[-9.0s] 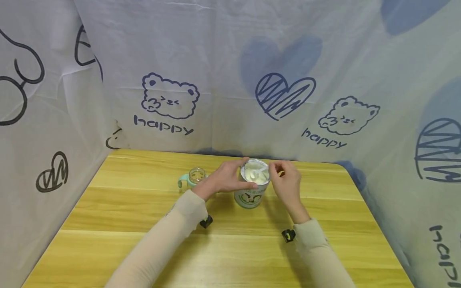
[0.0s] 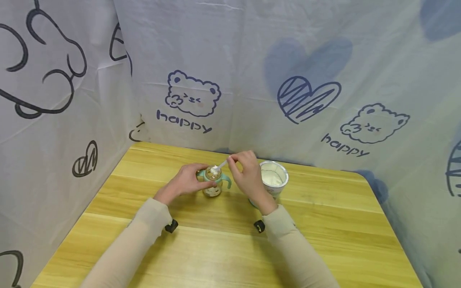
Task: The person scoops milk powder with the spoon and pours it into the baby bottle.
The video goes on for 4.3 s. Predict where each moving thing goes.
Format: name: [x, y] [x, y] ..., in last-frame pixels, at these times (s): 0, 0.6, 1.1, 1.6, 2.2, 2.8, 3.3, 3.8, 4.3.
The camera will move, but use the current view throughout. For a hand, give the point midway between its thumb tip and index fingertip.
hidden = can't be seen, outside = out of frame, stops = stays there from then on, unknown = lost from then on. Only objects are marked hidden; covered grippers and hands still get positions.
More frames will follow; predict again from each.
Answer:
white plastic measuring spoon: [221, 166] [218, 169] [216, 172] [217, 172] [217, 170] [219, 168] [223, 166] [228, 163] [244, 156]
left hand: [214, 174] [214, 174] [214, 174] [214, 174] [214, 174] [215, 172] [215, 173] [215, 171] [224, 165]
right hand: [227, 159] [221, 168] [218, 175] [219, 174] [219, 175] [222, 174] [230, 165] [238, 157] [257, 150]

